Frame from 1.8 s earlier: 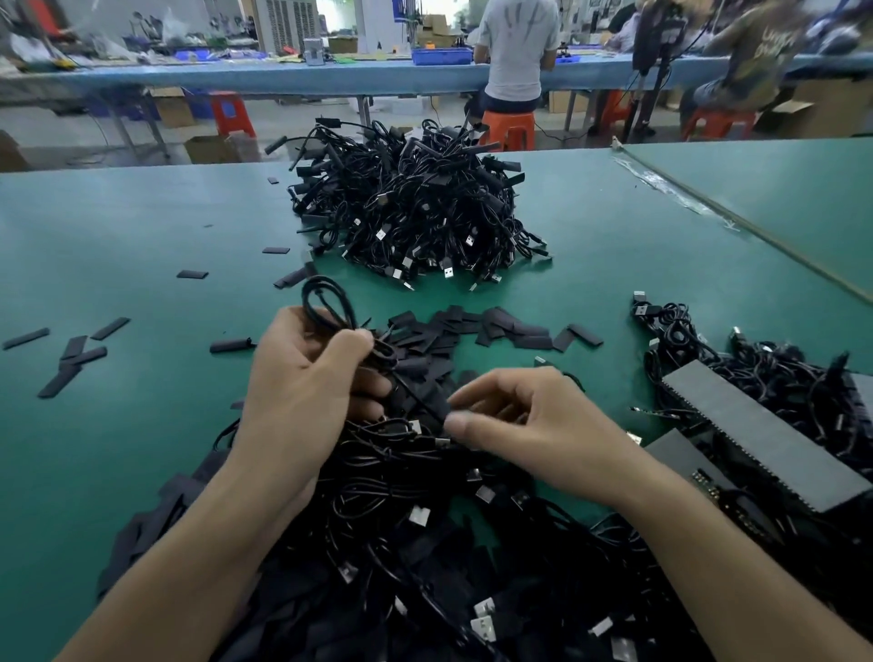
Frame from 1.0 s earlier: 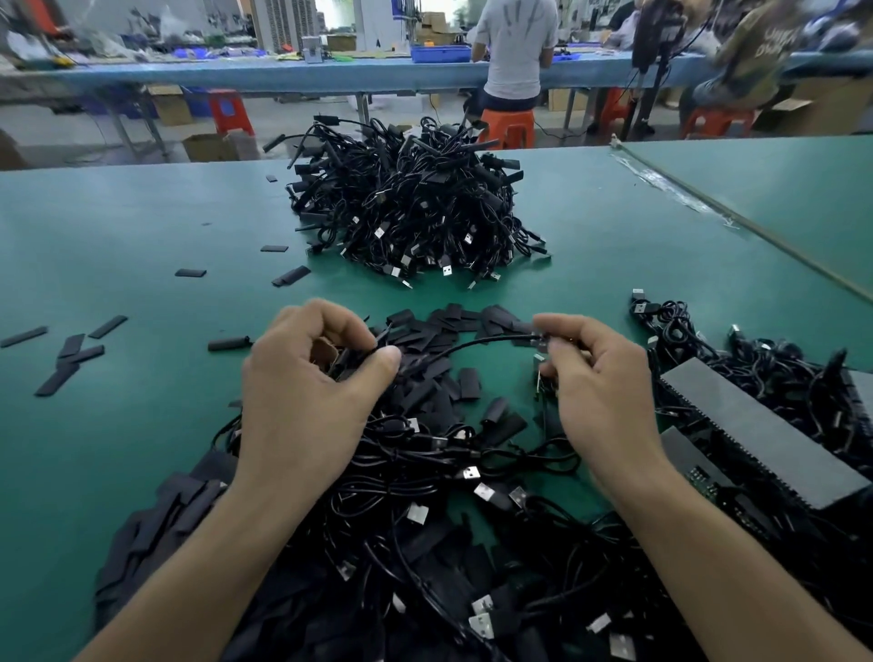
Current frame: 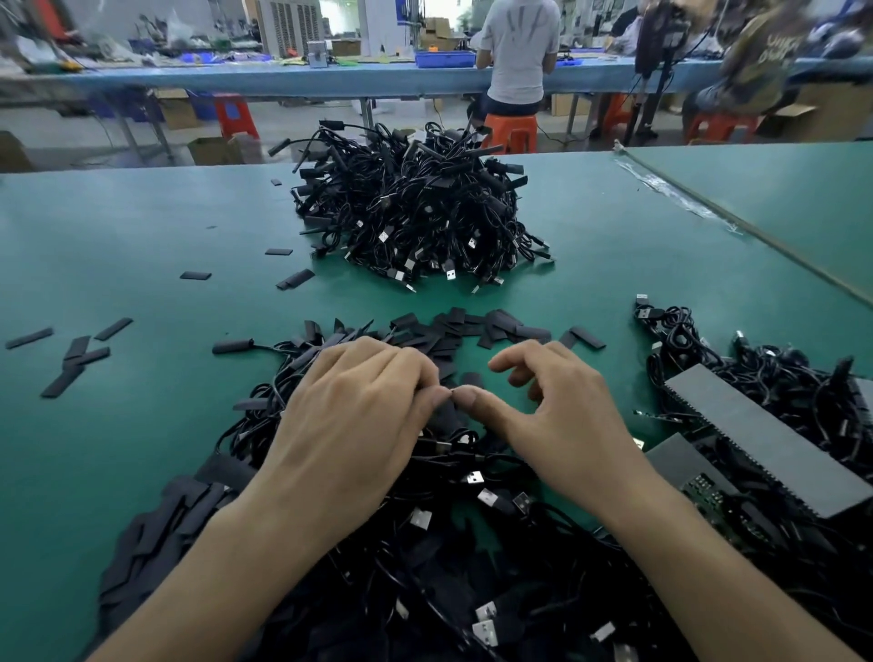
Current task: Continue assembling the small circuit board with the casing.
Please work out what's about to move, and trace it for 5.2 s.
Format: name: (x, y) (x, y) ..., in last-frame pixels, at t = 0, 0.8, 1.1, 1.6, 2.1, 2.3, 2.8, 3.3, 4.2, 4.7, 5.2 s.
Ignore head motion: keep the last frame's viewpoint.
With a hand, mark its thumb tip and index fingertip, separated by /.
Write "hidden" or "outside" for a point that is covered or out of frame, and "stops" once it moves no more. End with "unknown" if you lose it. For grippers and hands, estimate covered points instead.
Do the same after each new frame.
black USB cable with small circuit board: (416, 399) (432, 419) (434, 408) (434, 399) (426, 384) (425, 380) (405, 364) (416, 372) (414, 388) (426, 382) (428, 389)
flat black casing sleeve: hidden (494, 412) (497, 413) (503, 428) (512, 361) (468, 389) hidden hidden hidden hidden hidden
flat black casing sleeve: (471, 381) (471, 381) (471, 381) (471, 381) (471, 381) (471, 381) (471, 381) (474, 384) (468, 409) (489, 389) (487, 396)
left hand: (450, 379)/(433, 398) (481, 417)/(471, 407) (462, 404)/(450, 417) (450, 399)/(447, 402) (432, 375)/(439, 380) (422, 368)/(429, 382) (403, 356)/(411, 357) (412, 366)/(436, 367) (438, 391)/(440, 365) (429, 380)/(434, 375) (423, 379)/(441, 379)
right hand: (457, 391)/(483, 372) (493, 431)/(504, 411) (492, 430)/(509, 405) (507, 423)/(516, 422) (523, 349)/(530, 343) (470, 398)/(478, 375) (489, 393)/(486, 394) (462, 383)/(478, 355) (443, 423)/(446, 389) (477, 393)/(482, 367) (470, 401)/(469, 378)

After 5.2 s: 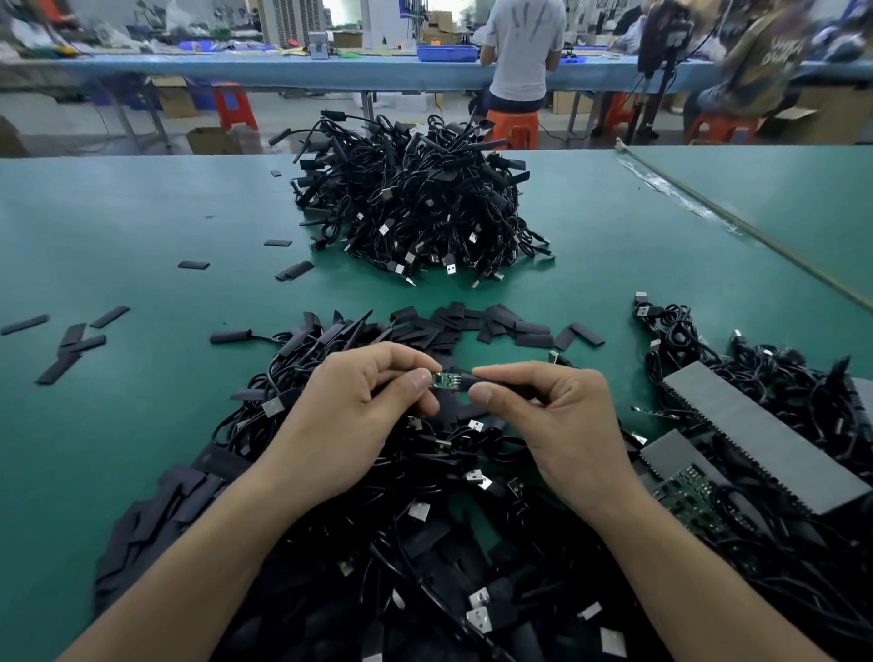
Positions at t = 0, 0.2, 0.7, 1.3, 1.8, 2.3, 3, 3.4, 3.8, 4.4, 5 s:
black USB cable with small circuit board: (428, 381) (427, 383) (428, 388) (428, 393) (426, 394) (428, 389) (422, 374) (374, 322) hidden hidden hidden
flat black casing sleeve: (491, 386) (480, 394) (476, 397) (483, 392) (478, 399) (467, 375) (506, 335) (446, 281) hidden hidden hidden
green circuit board panel with black cables: (767, 435) (767, 435) (767, 435) (767, 435) (767, 435) (767, 435) (767, 435) (767, 435) (767, 435) (790, 454) (732, 421)
left hand: (424, 371)/(441, 371) (419, 369)/(442, 369) (438, 392)/(458, 380) (433, 397)/(437, 397) (435, 405)/(437, 402) (444, 398)/(439, 384) (457, 417)/(443, 359) (386, 326)/(382, 276) (366, 367)/(368, 374) (471, 421)/(443, 391) (474, 414)/(443, 391)
right hand: (471, 393)/(470, 371) (461, 406)/(461, 378) (454, 411)/(457, 381) (463, 402)/(461, 368) (457, 411)/(454, 379) (466, 380)/(487, 350) (523, 342)/(524, 342) (506, 356)/(498, 349) (499, 388)/(488, 392) (657, 428)/(629, 386) (660, 362)/(611, 308)

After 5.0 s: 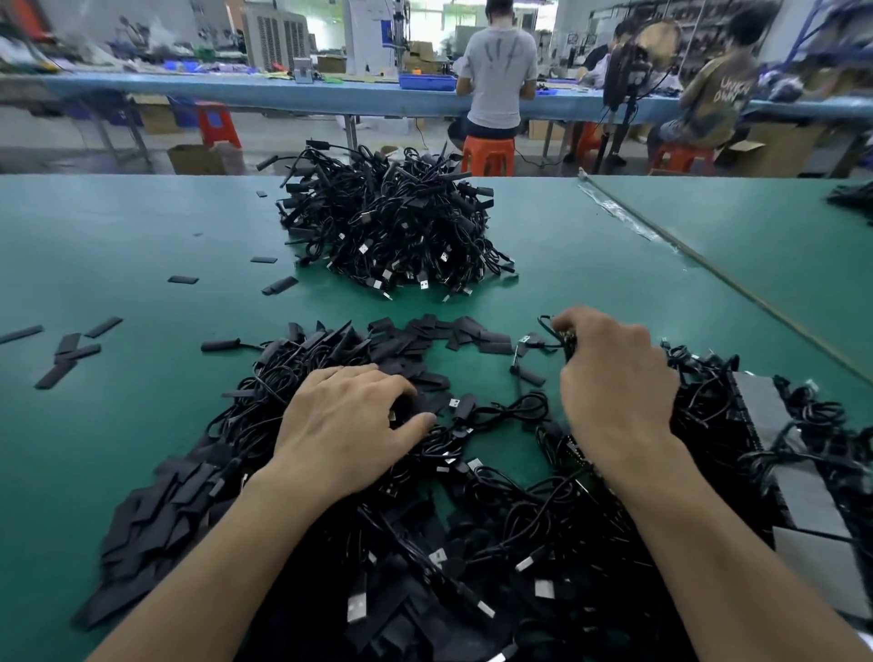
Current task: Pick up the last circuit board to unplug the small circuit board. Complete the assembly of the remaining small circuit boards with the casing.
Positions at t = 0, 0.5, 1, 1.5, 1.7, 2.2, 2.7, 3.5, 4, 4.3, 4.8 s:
green circuit board panel with black cables: (634, 403) (563, 383) (576, 379) (488, 318) (422, 315) (536, 229) (472, 360) (477, 361) (527, 345) (639, 303) (610, 346)
black USB cable with small circuit board: hidden hidden hidden hidden hidden hidden hidden (422, 358) (395, 352) (295, 304) (380, 330)
left hand: (438, 407)/(413, 390) (452, 403)/(423, 338) (449, 399)/(451, 382) (467, 426)/(456, 388) (469, 408)/(404, 347) (366, 319)/(413, 344) (420, 371)/(423, 351) (439, 373)/(425, 366) (405, 327)/(402, 345) (267, 272)/(282, 287) (374, 315)/(400, 321)
right hand: (591, 361)/(552, 317) (512, 353)/(472, 343) (472, 391)/(494, 341) (499, 323)/(485, 312) (429, 328)/(429, 320) (561, 226)/(597, 210) (468, 362)/(498, 345) (427, 356)/(427, 364) (480, 312)/(476, 329) (625, 265)/(628, 264) (447, 389)/(431, 389)

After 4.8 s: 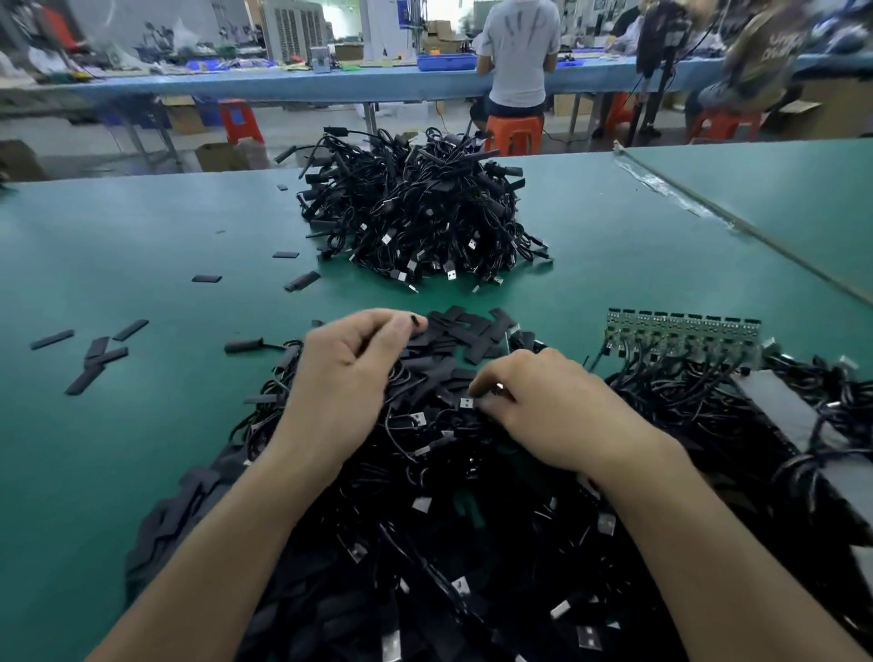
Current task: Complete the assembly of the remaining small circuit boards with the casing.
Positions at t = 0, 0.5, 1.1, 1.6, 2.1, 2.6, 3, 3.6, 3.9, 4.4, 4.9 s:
black USB cable with small circuit board: (406, 330) (424, 340) (427, 350) (411, 348) (407, 343) (417, 346) (419, 353) (427, 361) (429, 367) (427, 375) (432, 352)
flat black casing sleeve: hidden hidden (454, 388) (446, 343) (535, 352) (458, 366) (466, 367) (474, 360) (473, 364) (467, 375) (481, 354)
left hand: (399, 313)/(428, 319) (422, 342)/(440, 324) (425, 354)/(446, 335) (412, 347)/(428, 332) (415, 349)/(410, 339) (431, 357)/(418, 347) (423, 357)/(421, 355) (427, 367)/(436, 355) (428, 372)/(438, 360) (442, 382)/(445, 347) (438, 369)/(430, 349)
right hand: (482, 391)/(464, 391) (455, 379)/(462, 371) (453, 395)/(458, 388) (454, 349)/(449, 310) (490, 338)/(503, 307) (444, 373)/(456, 354) (442, 380)/(446, 352) (452, 366)/(460, 353) (451, 372)/(453, 348) (443, 394)/(440, 371) (459, 363)/(465, 339)

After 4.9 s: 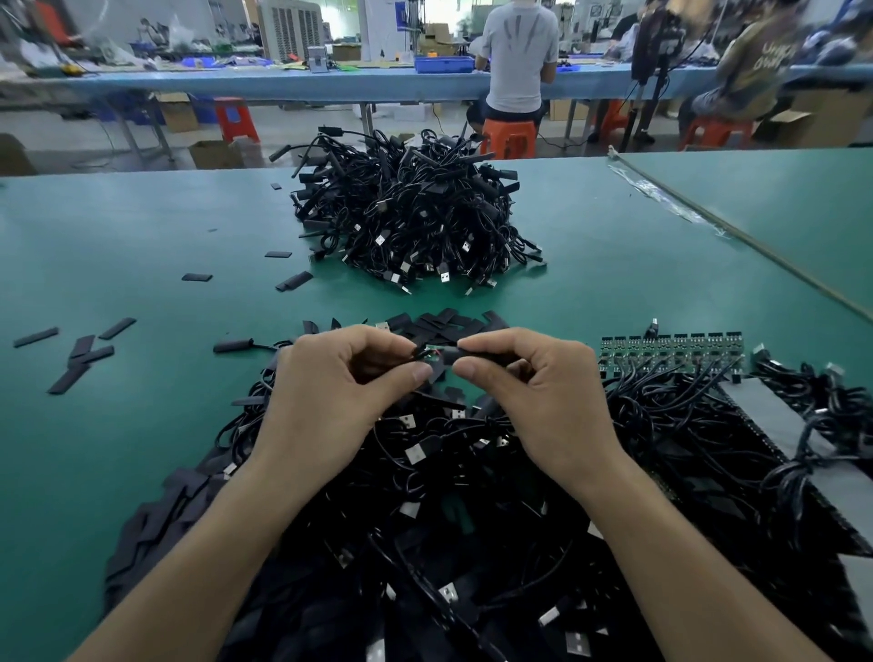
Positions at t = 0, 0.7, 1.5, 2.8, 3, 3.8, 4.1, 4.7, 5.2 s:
green circuit board panel with black cables: (672, 352) (672, 352) (672, 352) (672, 352) (672, 352) (669, 352) (644, 352) (536, 333) (522, 356)
black USB cable with small circuit board: (423, 355) (422, 362) (420, 377) (452, 371) (443, 359) (383, 385) hidden hidden hidden
flat black casing sleeve: (472, 358) (469, 364) (464, 377) (527, 280) (517, 275) hidden hidden hidden hidden
left hand: (430, 372)/(421, 352) (426, 372)/(428, 365) (429, 379)/(435, 381) (480, 380)/(457, 334) (476, 366)/(456, 405) (393, 373)/(388, 364) (431, 371)/(409, 399) (458, 344)/(441, 333) (484, 389)/(476, 401)
right hand: (450, 366)/(457, 342) (453, 374)/(450, 344) (439, 386)/(442, 354) (539, 283)/(542, 274) (535, 287)/(520, 272) (589, 351)/(607, 334) (570, 340)/(572, 353) (563, 299)/(562, 273) (498, 368)/(500, 341)

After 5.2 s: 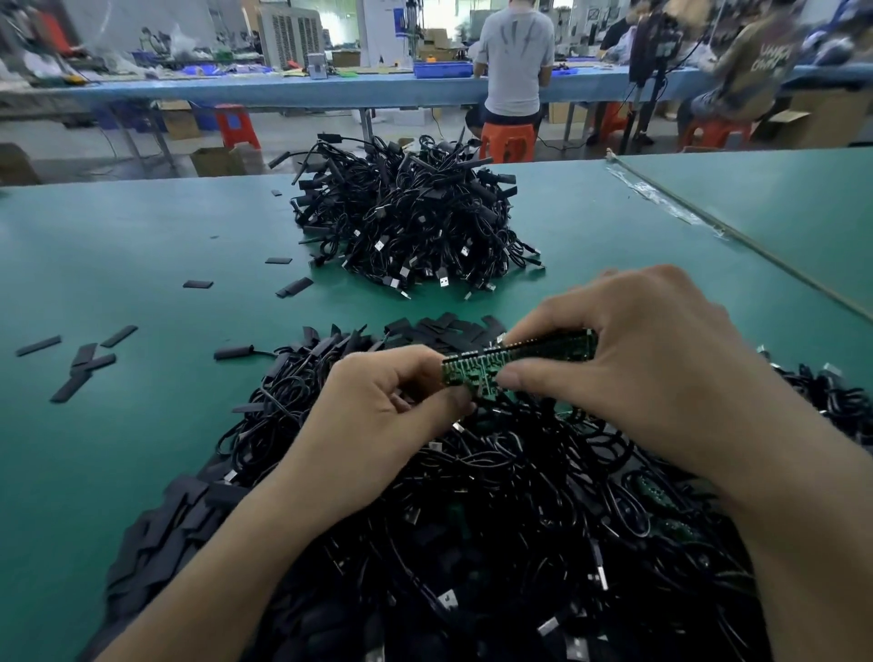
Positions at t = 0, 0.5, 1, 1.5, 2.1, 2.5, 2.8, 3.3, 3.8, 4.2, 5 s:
green circuit board panel with black cables: (518, 362) (512, 377) (516, 398) (633, 330) (656, 383) stops
black USB cable with small circuit board: hidden hidden (442, 393) (434, 367) (417, 357) (413, 358) (323, 325) (409, 356) stops
black USB cable with small circuit board: hidden hidden hidden (454, 367) (439, 362) (454, 387) (613, 357) (656, 408) stops
left hand: (481, 395)/(473, 407) (476, 401)/(448, 391) (469, 419)/(447, 408) (466, 386)/(435, 383) (446, 376)/(418, 372) (437, 371)/(420, 369) (313, 268)/(336, 305) (388, 344)/(424, 333) (384, 349)/(405, 343) (389, 351)/(407, 347) (384, 354)/(410, 348)
right hand: (493, 374)/(496, 347) (470, 384)/(466, 383) (463, 400)/(459, 417) (549, 326)/(535, 283) (428, 334)/(417, 364) (438, 326)/(430, 358) (571, 306)/(570, 305) (475, 398)/(450, 380) (463, 405)/(461, 384) (460, 406)/(451, 380) (456, 356)/(451, 354)

